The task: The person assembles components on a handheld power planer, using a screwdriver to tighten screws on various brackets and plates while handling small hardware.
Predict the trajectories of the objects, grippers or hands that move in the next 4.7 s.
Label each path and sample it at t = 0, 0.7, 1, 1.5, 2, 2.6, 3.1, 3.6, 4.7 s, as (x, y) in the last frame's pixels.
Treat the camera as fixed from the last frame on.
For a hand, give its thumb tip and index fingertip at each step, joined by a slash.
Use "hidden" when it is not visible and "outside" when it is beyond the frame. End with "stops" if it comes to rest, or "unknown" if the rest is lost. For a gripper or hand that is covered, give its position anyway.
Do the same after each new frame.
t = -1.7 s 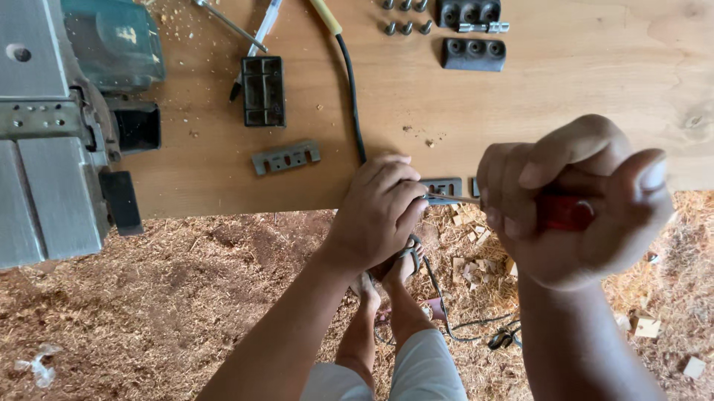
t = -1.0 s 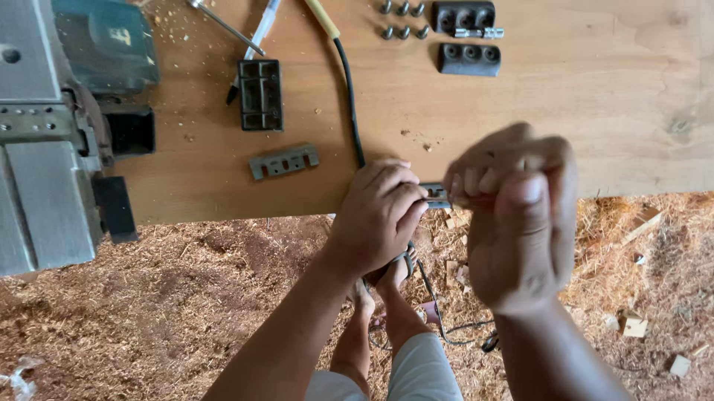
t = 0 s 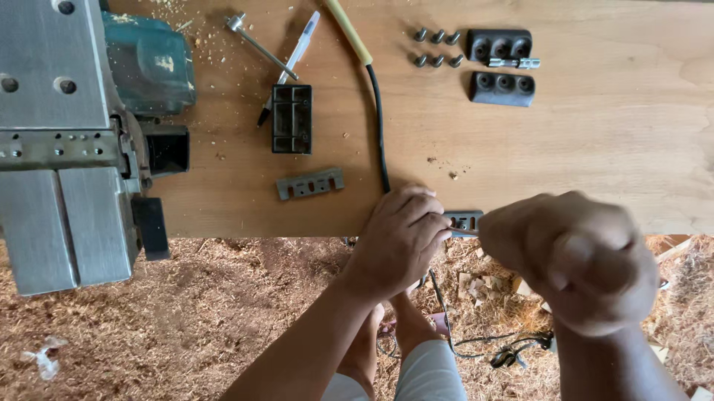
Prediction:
red-handled screwdriver: (469, 232) (523, 241) (496, 241) (550, 234) (597, 230) (567, 225) (569, 225) (576, 216) (528, 226)
left hand: (449, 235)/(449, 225) (454, 237)/(447, 225) (453, 240)/(455, 227) (451, 242)/(453, 230) (447, 181)/(443, 184) (464, 227)/(461, 212) (457, 245)/(452, 241) (456, 245)/(455, 241) (451, 247)/(451, 237)
right hand: (587, 230)/(576, 271) (465, 240)/(466, 227) (465, 248)/(463, 237) (492, 246)/(479, 237) (534, 237)/(528, 227) (510, 236)/(508, 229) (510, 233)/(505, 225) (509, 234)/(509, 224) (484, 241)/(491, 231)

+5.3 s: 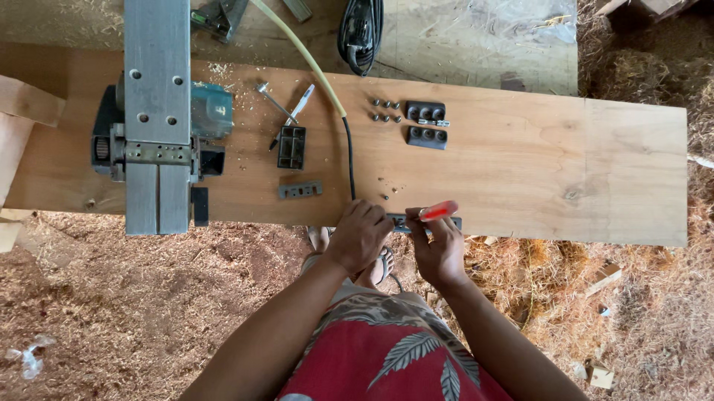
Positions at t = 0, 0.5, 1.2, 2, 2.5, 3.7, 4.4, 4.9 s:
red-handled screwdriver: (433, 213) (470, 205) (491, 201) (487, 212) (477, 216) (480, 215) (499, 211) (498, 210)
left hand: (388, 232)/(388, 228) (393, 214)/(393, 210) (407, 214)/(413, 209) (404, 189)/(402, 192) (419, 216)/(416, 211) (437, 223)/(434, 220) (431, 199)/(429, 201) (438, 211)/(432, 210)
right hand: (409, 222)/(411, 213) (439, 213)/(440, 205) (443, 212)/(445, 201) (458, 219)/(460, 212) (454, 221)/(457, 215) (459, 222)/(461, 212) (473, 220)/(473, 212) (471, 220)/(471, 213)

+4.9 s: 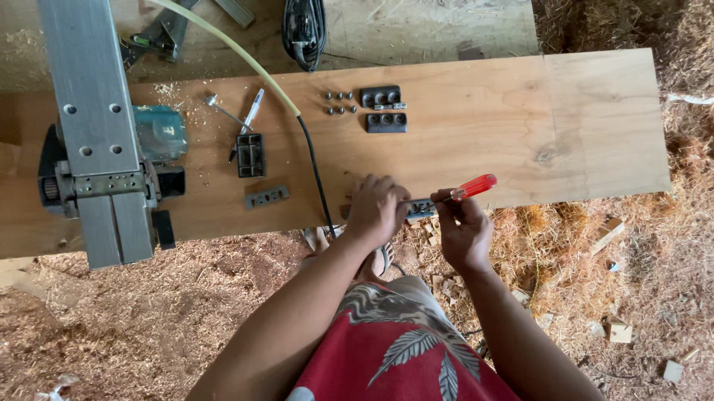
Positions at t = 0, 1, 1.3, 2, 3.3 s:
red-handled screwdriver: (465, 190) (444, 205) (442, 202) (463, 196) (516, 181)
left hand: (409, 199)/(403, 198) (407, 215)/(412, 211) (409, 215)/(411, 213) (400, 216)/(407, 214) (425, 196)/(431, 191)
right hand: (440, 204)/(439, 197) (426, 210)/(428, 203) (422, 211)/(426, 201) (436, 207)/(437, 198) (465, 190)/(470, 180)

